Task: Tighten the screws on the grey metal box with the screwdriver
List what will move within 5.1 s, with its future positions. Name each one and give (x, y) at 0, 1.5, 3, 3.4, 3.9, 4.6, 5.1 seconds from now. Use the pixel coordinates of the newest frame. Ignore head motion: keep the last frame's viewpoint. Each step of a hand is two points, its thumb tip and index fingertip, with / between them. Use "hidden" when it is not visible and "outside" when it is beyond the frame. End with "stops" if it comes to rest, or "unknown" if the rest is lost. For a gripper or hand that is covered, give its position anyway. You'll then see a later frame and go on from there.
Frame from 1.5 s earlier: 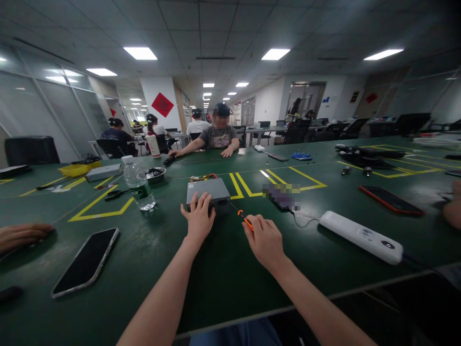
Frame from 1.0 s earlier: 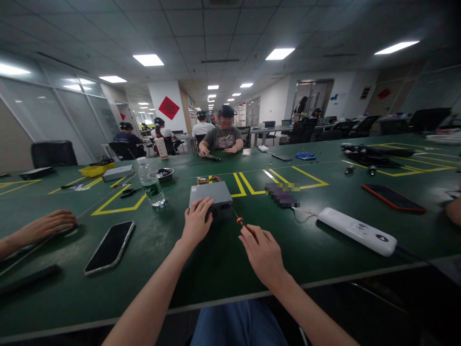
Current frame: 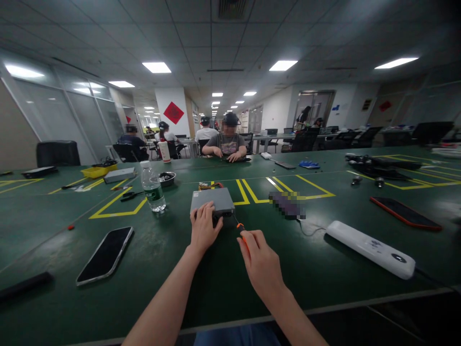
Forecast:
orange and black screwdriver: (241, 229) (241, 233) (224, 233) (224, 232) (228, 230) (226, 232) (222, 235)
right hand: (242, 241)/(241, 236) (241, 242)/(245, 237) (231, 252)/(219, 242) (228, 252)/(217, 244) (235, 254)/(229, 247) (230, 261)/(226, 246) (226, 268)/(221, 251)

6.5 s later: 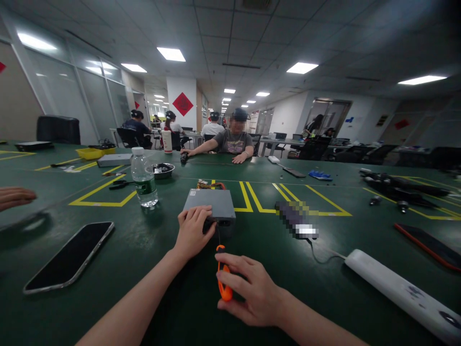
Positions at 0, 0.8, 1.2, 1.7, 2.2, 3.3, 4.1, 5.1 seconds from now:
orange and black screwdriver: (221, 254) (220, 253) (219, 253) (219, 253) (222, 252) (235, 250) (242, 246) (240, 248)
right hand: (220, 304)/(217, 277) (223, 303)/(215, 280) (222, 301)/(213, 279) (219, 307)/(217, 280) (221, 304)/(224, 276) (249, 285)/(236, 270) (255, 275)/(242, 266) (241, 269)/(243, 257)

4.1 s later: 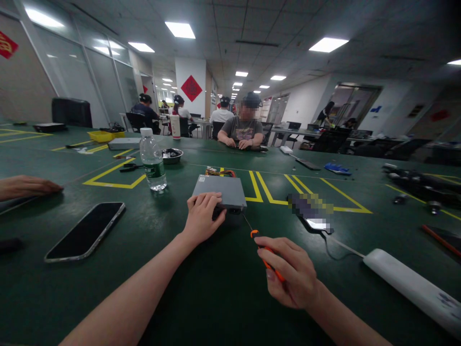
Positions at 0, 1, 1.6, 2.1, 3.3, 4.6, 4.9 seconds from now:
orange and black screwdriver: (257, 237) (254, 240) (251, 242) (253, 244) (258, 240) (240, 243) (236, 242)
right hand: (271, 269)/(257, 258) (257, 261)/(257, 248) (253, 267)/(256, 249) (258, 266)/(259, 250) (263, 262)/(264, 249) (244, 266)/(245, 253) (240, 263)/(240, 250)

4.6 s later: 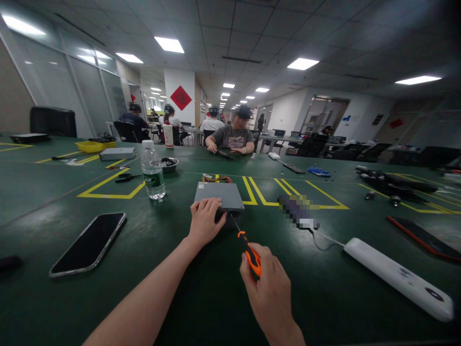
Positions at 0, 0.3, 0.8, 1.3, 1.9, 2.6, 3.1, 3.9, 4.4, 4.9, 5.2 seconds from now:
orange and black screwdriver: (243, 239) (240, 240) (239, 240) (240, 240) (232, 243) (234, 237) stops
right hand: (249, 258)/(249, 247) (245, 256)/(244, 246) (244, 257)/(242, 247) (244, 258)/(242, 247) (231, 267)/(230, 249) (237, 261)/(229, 248) (231, 255)/(234, 241) (234, 259)/(230, 244) (238, 258)/(230, 241) (237, 255)/(232, 240) (238, 258)/(232, 238)

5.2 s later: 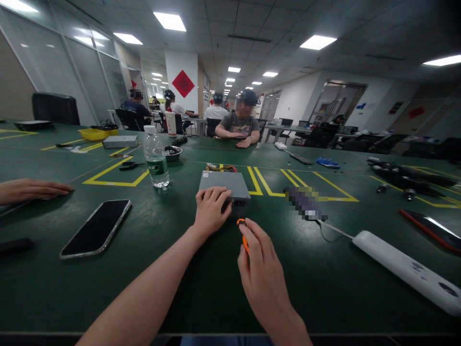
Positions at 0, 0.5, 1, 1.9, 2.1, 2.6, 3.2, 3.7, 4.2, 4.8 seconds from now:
orange and black screwdriver: (242, 225) (240, 223) (247, 223) (242, 226) (239, 227) (246, 226) (246, 228) (261, 229) stops
right hand: (246, 247)/(239, 227) (245, 243)/(237, 229) (248, 238)/(248, 230) (242, 244)/(246, 231) (242, 247)/(239, 231) (249, 244)/(249, 234) (248, 242)/(250, 238) (265, 245)/(269, 240) (263, 245)/(269, 239) (265, 245)/(268, 236)

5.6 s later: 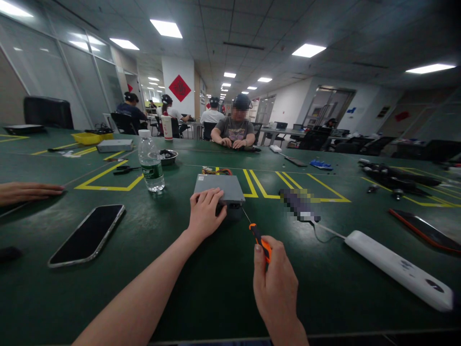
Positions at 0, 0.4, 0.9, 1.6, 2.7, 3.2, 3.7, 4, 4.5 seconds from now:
orange and black screwdriver: (255, 231) (256, 229) (255, 231) (255, 230) (256, 229) (257, 229) (257, 230) (243, 231) (234, 232)
right hand: (258, 248)/(260, 239) (260, 248)/(262, 240) (260, 248)/(259, 240) (260, 250)/(262, 237) (261, 247)/(263, 233) (259, 245)/(260, 237) (261, 248)/(262, 237) (248, 248)/(247, 239) (240, 258)/(230, 242)

